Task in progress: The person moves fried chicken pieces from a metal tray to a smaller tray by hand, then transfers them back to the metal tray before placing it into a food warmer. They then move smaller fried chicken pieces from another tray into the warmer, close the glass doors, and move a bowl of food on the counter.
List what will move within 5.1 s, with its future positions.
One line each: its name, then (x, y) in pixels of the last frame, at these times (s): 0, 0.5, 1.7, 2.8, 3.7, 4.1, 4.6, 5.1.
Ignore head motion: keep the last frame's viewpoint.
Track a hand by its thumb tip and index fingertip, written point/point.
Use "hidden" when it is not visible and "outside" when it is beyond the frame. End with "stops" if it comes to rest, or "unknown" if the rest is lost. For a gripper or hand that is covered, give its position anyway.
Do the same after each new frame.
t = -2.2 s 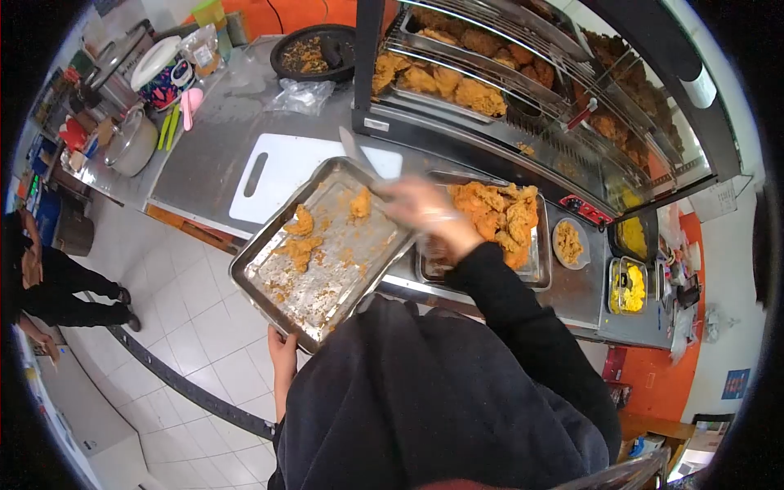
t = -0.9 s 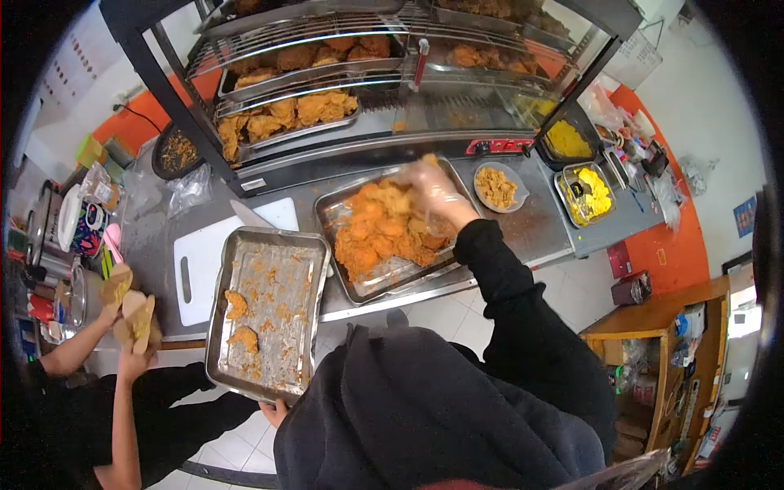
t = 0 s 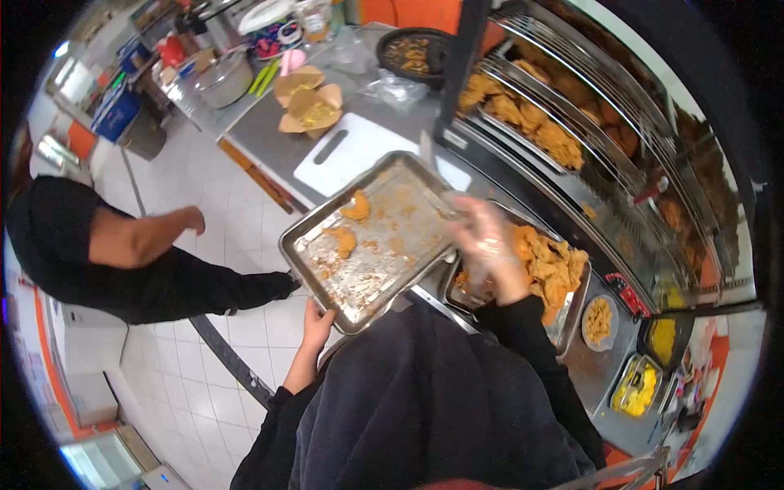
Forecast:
crumb-covered metal tray: (374, 240) (367, 244) (366, 241) (383, 237) (381, 236) (381, 236) (378, 232) (385, 197)
curved fried chicken piece: (356, 207) (361, 210) (433, 228) (580, 259) hidden hidden hidden hidden
fried chicken wing piece: (343, 240) (343, 240) (453, 237) (576, 265) hidden hidden hidden hidden
left hand: (332, 312)/(326, 294) (322, 310)/(312, 289) (316, 301)/(310, 278) (330, 301)/(327, 287) (331, 302)/(328, 286) (331, 299)/(328, 285) (316, 280)/(310, 270) (311, 215)/(311, 207)
right hand: (459, 226)/(461, 203) (355, 212)/(364, 197) (450, 234)/(434, 218) (576, 267)/(581, 253) (578, 260)/(573, 242) (574, 300)/(581, 292) (583, 319)/(584, 317) (566, 332)/(566, 329)

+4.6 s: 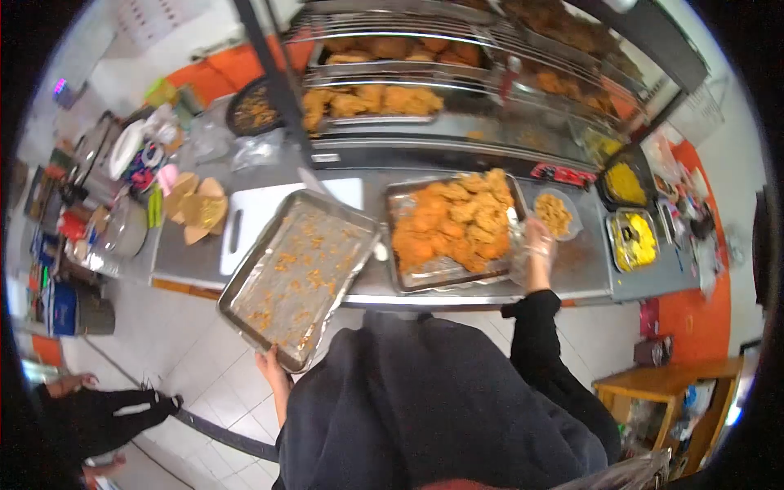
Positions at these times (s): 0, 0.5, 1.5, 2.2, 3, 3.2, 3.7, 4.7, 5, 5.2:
crumb-covered metal tray: (300, 277) (290, 242) (284, 240) stops
sliding glass door with red handle: (561, 101) (561, 101) (561, 101) (585, 90) (447, 47) (432, 45) (433, 44) (494, 52) stops
sliding glass door with red handle: (568, 103) (568, 103) (568, 103) (568, 103) (566, 86) (563, 84) (531, 73) (511, 58) stops
left hand: (273, 347)/(266, 343) (237, 295)/(236, 290) (371, 180)/(353, 158) (511, 86)/(495, 62) (352, 72)/(314, 61) (309, 78)/(267, 71) (299, 93)/(263, 94) (385, 292)/(368, 291) (388, 281)/(372, 283) (386, 266)/(378, 272)
right hand: (527, 224)/(528, 222) (509, 243)/(509, 241) (552, 275)/(560, 267) (637, 147)/(641, 139) (628, 137)/(629, 128) (615, 131)/(616, 121) (583, 114)/(575, 105) (541, 140)/(533, 123) (552, 234)/(548, 224) (546, 266)/(545, 256)

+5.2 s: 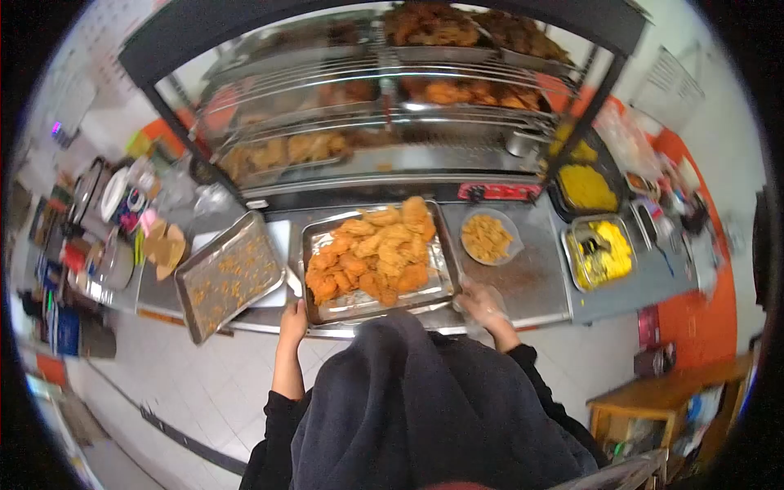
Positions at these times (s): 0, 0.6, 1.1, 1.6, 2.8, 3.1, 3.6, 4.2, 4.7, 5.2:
metal tray piled with fried chicken: (377, 260) (381, 264) (412, 276) (386, 292) (386, 299) (387, 299) (385, 300) (385, 292) (430, 275) (494, 232)
thin fried chicken wing: hidden (399, 229) (399, 229) (399, 229) (376, 202) (374, 211) (384, 239) hidden hidden hidden
left hand: (302, 301)/(300, 305) (305, 303)/(308, 314) (325, 308)/(324, 321) (309, 326)/(309, 341) (309, 326)/(311, 339) (309, 326)/(310, 339) (309, 324)/(312, 338) (307, 320)/(306, 334) (336, 296)/(334, 308) (414, 204)/(401, 218)
right hand: (462, 296)/(465, 284) (453, 276)/(456, 271) (483, 310)/(490, 315) (460, 315)/(465, 317) (396, 216)/(399, 214) (408, 232)/(395, 226) (409, 248)/(403, 241) (458, 312)/(462, 313) (506, 309)/(513, 312) (559, 290)/(561, 288)

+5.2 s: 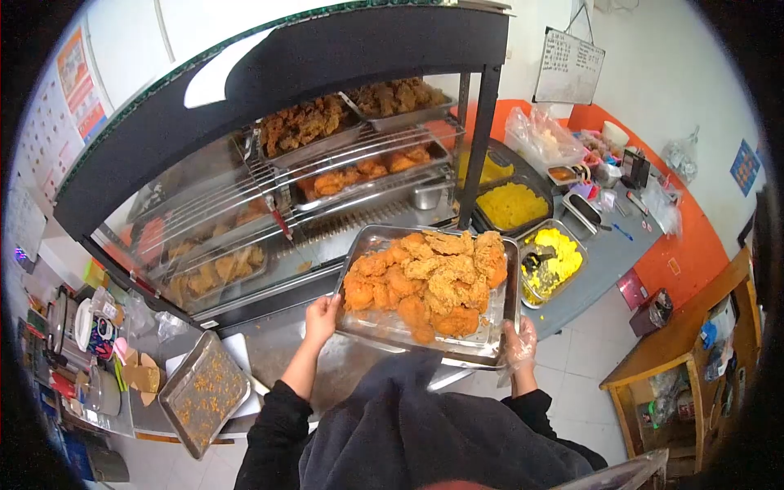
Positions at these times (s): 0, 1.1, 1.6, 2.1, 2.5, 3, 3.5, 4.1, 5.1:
metal tray piled with fried chicken: (426, 292) (398, 254) (396, 259) (382, 274) (382, 270) (383, 262) (386, 246) (380, 238) (373, 219)
left hand: (337, 296)/(332, 311) (373, 324)/(353, 306) (362, 320)/(353, 311) (377, 333)/(367, 322) (367, 325)/(356, 316) (351, 311)/(345, 302) (342, 286)/(341, 280) (336, 285)/(325, 281) (347, 260)/(331, 244)
right hand: (504, 325)/(508, 321) (415, 313)/(420, 310) (405, 320)/(408, 320) (364, 238)/(366, 223) (367, 225)/(365, 221) (370, 213)/(364, 211) (451, 235)/(455, 223) (437, 243)/(441, 231) (416, 229)/(423, 220)

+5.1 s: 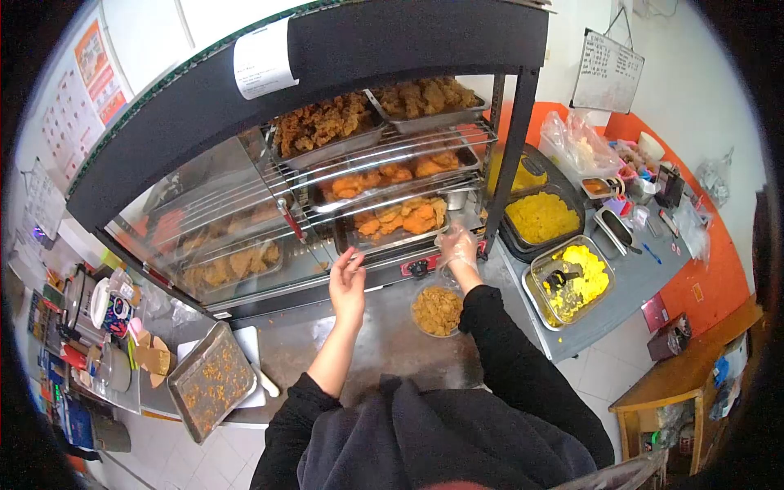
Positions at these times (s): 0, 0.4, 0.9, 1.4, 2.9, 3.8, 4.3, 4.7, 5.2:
metal tray piled with fried chicken: (394, 223) (393, 224) (389, 221) (390, 219) (385, 220) (388, 218) (362, 227) (356, 231) (345, 233)
left hand: (361, 268)/(346, 250) (305, 256)/(294, 243) (286, 282)/(277, 276) (308, 267)/(305, 251) (310, 385)/(310, 378) (300, 396)/(300, 391) (305, 392)/(304, 386) (311, 391)/(312, 386) (315, 391)/(315, 386)
right hand: (439, 237)/(447, 228) (406, 237)/(404, 230) (395, 229)/(397, 227) (394, 233)/(391, 225) (355, 260)/(369, 251) (356, 253)/(360, 246) (418, 232)/(413, 229) (427, 224)/(423, 223) (413, 226)/(411, 224)

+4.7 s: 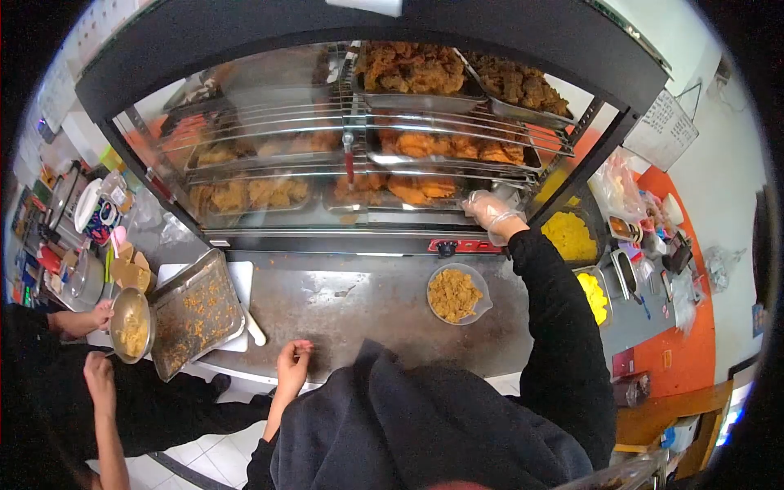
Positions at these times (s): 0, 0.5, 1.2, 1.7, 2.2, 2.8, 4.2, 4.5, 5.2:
sliding glass door with red handle: (260, 138) (260, 138) (260, 138) (271, 128) (449, 144) (489, 156) (449, 164) stops
left hand: (306, 349)/(307, 345) (311, 350)/(312, 345) (348, 225)/(349, 200) (360, 185)/(349, 162) (510, 200)/(510, 172) (555, 224)/(555, 202) (302, 381)/(275, 362) (312, 403)/(294, 383) (337, 384)/(335, 347)
right hand: (472, 208)/(468, 205) (457, 204)/(454, 202) (467, 240)/(466, 222) (526, 320)/(527, 308) (543, 334)/(545, 325) (533, 347)/(536, 338) (304, 387)/(312, 356) (303, 402)/(319, 370) (483, 373)/(498, 338)

